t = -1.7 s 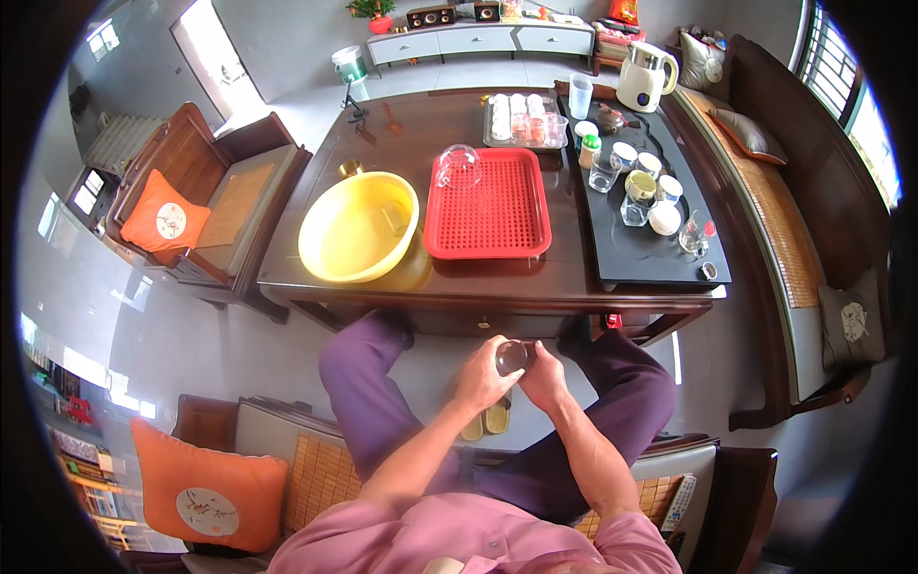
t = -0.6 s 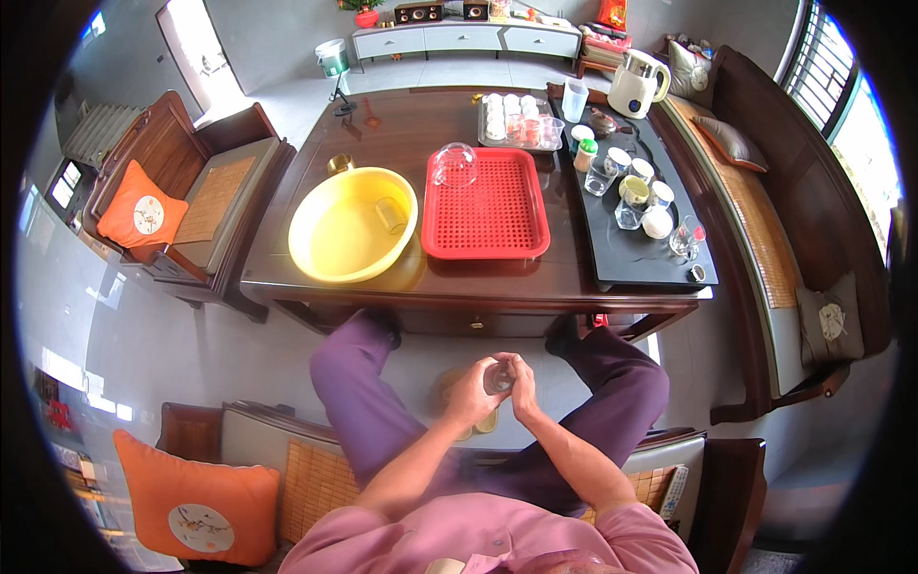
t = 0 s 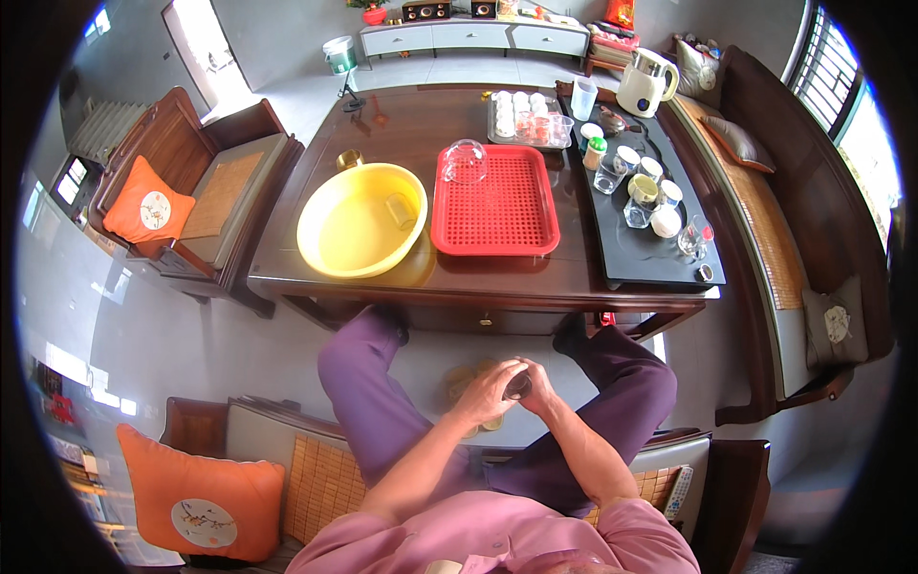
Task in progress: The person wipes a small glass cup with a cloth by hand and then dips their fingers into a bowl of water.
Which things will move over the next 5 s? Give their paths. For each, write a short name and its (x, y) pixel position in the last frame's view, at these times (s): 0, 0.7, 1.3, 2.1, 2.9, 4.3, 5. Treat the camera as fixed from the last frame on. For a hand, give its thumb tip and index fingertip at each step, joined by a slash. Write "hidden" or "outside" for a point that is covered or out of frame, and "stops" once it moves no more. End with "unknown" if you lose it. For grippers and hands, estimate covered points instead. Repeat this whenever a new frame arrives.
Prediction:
small clear glass cup: (516, 383) (491, 366) (487, 371) (484, 361) (482, 362) (482, 367) (480, 383)
brown cloth: (522, 385) (508, 368) (502, 364) (510, 365) (515, 357) (536, 338) (498, 373)
left hand: (520, 394)/(522, 365) (503, 379)/(489, 353) (489, 361)/(493, 355) (481, 356)/(486, 345) (481, 356)/(487, 346) (487, 363)/(491, 353) (483, 361)/(492, 370)
right hand: (518, 360)/(507, 361) (513, 356)/(499, 349) (506, 359)/(501, 345) (508, 366)/(506, 353) (525, 352)/(521, 343) (547, 335)/(535, 328) (495, 401)/(488, 381)

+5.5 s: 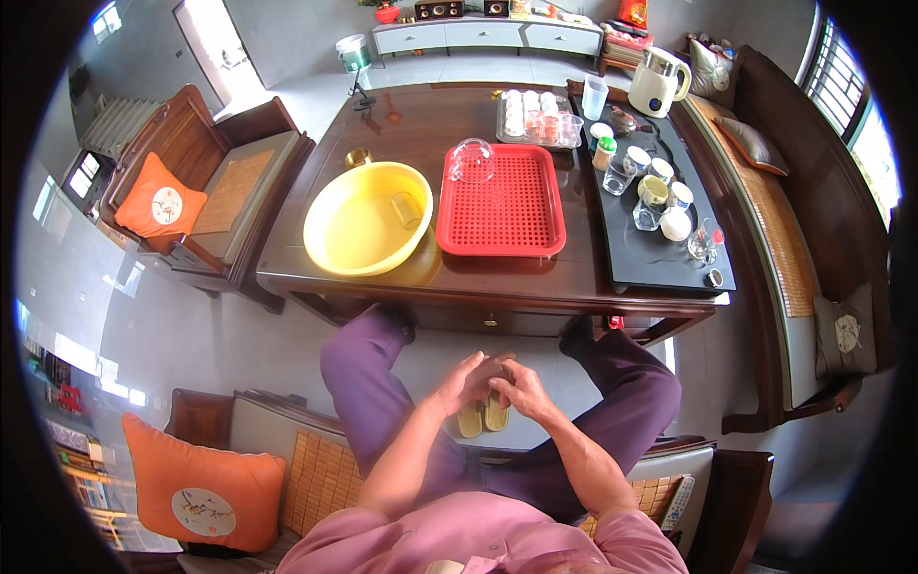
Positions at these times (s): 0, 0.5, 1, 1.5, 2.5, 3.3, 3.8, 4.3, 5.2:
left hand: (482, 349)/(499, 359) (480, 349)/(498, 360) (474, 348)/(502, 356) (483, 356)/(507, 373) (471, 349)/(495, 353) (487, 359)/(496, 354) (496, 370)/(498, 355) (484, 361)/(495, 359) (501, 378)/(497, 355)
right hand: (494, 380)/(493, 376) (501, 372)/(495, 370) (493, 386)/(495, 378) (485, 392)/(491, 381) (498, 375)/(492, 369) (517, 360)/(507, 364) stops

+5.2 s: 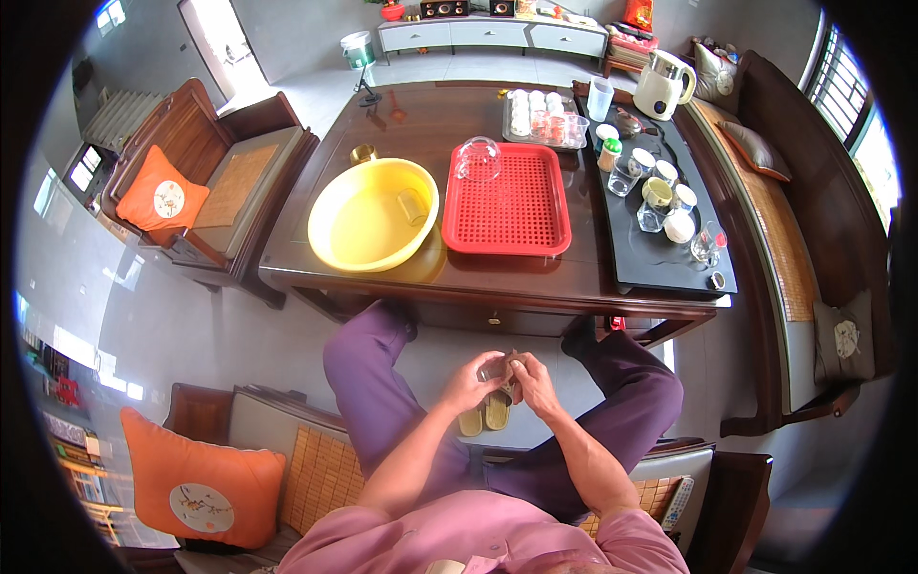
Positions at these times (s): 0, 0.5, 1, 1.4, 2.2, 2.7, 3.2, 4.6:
brown cloth: (509, 372) (507, 374) (509, 376) (509, 374) (505, 365) (513, 369) (508, 373) (532, 348)
left hand: (504, 377)/(500, 354) (486, 354)/(501, 357) (499, 365)/(502, 356) (505, 373)/(503, 355) (490, 358)/(494, 350) (504, 379)/(501, 353) (508, 391)/(499, 369) (497, 369)/(494, 355)
right hand: (515, 361)/(508, 367) (515, 363)/(507, 367) (515, 361)/(508, 367) (515, 362)/(506, 366) (512, 360)/(507, 354) (519, 362)/(509, 366) (512, 369)/(509, 373) (539, 347)/(532, 341)

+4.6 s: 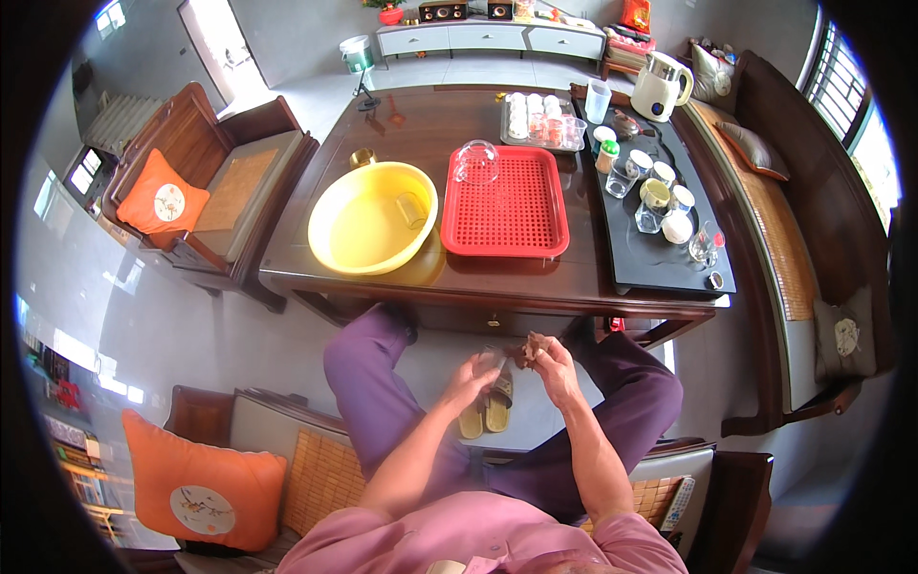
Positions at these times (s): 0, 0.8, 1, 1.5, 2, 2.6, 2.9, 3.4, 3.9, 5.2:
small clear glass cup: (489, 364) (498, 373) (493, 371) (486, 362) (519, 365) (508, 375) stops
brown cloth: (531, 350) (509, 364) (526, 348) (507, 349) (529, 350) (516, 361) (518, 352) (505, 361) (514, 364) (512, 368)
left hand: (496, 371)/(493, 358) (500, 380)/(507, 373) (505, 381)/(500, 358) (501, 369)/(484, 346) (526, 381)/(515, 348) (501, 393)/(502, 387) (504, 366)/(500, 361) (497, 382)/(501, 374) (508, 387)/(510, 380) (504, 379)/(506, 374)
right hand: (537, 348)/(531, 343) (515, 359)/(510, 357) (541, 344)/(531, 334) (514, 359)/(504, 346) (531, 357)/(511, 348) (523, 361)/(507, 351) (521, 360)/(512, 340) (505, 368)/(504, 347) (523, 352)/(505, 351) (522, 355)/(505, 353)

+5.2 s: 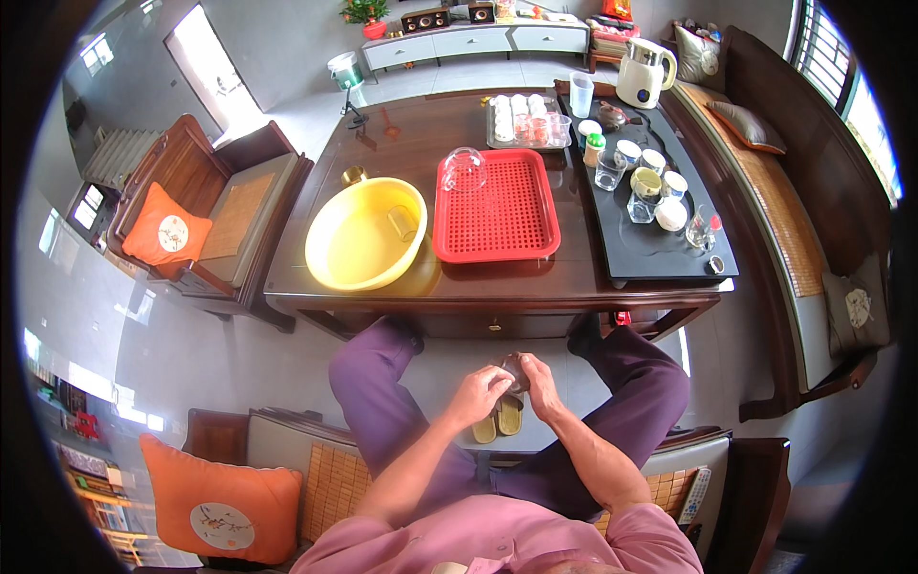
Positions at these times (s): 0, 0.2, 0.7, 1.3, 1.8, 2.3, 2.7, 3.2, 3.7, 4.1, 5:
small clear glass cup: (511, 375) (499, 375) (515, 385) (520, 394) (515, 380) (501, 377) (483, 374) (502, 376) (503, 377) (497, 371) (487, 380)
brown cloth: (516, 370) (505, 369) (520, 381) (525, 392) (519, 376) (512, 382) (499, 373) (510, 375) (512, 374) (514, 374) (505, 379)
left hand: (508, 382)/(509, 377) (498, 378)/(499, 373) (511, 397)/(512, 394) (515, 408)/(517, 408) (512, 394)/(508, 389) (498, 380)/(495, 375) (484, 366)/(488, 373) (501, 373)/(496, 368) (501, 377)/(496, 373) (512, 384)/(490, 344) (469, 357)/(491, 352)
right hand: (525, 357)/(508, 356) (514, 369)/(504, 352) (521, 359)/(505, 365) (518, 365)/(499, 374) (523, 358)/(508, 359) (515, 366)/(503, 364) (500, 378)/(493, 353) (514, 366)/(500, 361) (520, 359)/(501, 356) (523, 358)/(501, 355) (487, 391)/(486, 358)

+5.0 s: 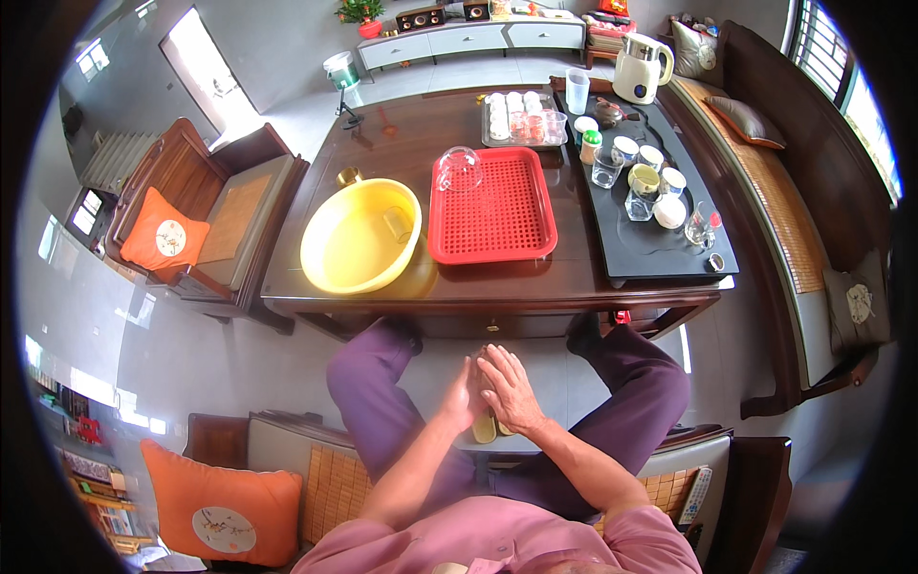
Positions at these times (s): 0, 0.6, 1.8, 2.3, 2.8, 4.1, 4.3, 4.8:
small clear glass cup: (485, 382) (490, 393) (509, 380) (492, 325) (470, 329) (482, 331) stops
brown cloth: (504, 381) (497, 384) (516, 376) (515, 314) hidden (500, 324) (506, 318) (515, 328)
left hand: (467, 358)/(490, 352) (487, 372)/(510, 379) (507, 382)/(510, 367) (506, 342)/(495, 302) (486, 329)/(479, 305) (496, 348)/(488, 314) (489, 342)/(489, 308) (487, 346)/(488, 309)
right hand: (485, 393)/(483, 359) (501, 381)/(501, 365) (516, 370)/(514, 351) (516, 316)/(517, 293) (473, 326)/(464, 302) (506, 301)/(497, 308) (515, 299)/(498, 296) (514, 322)/(504, 317)

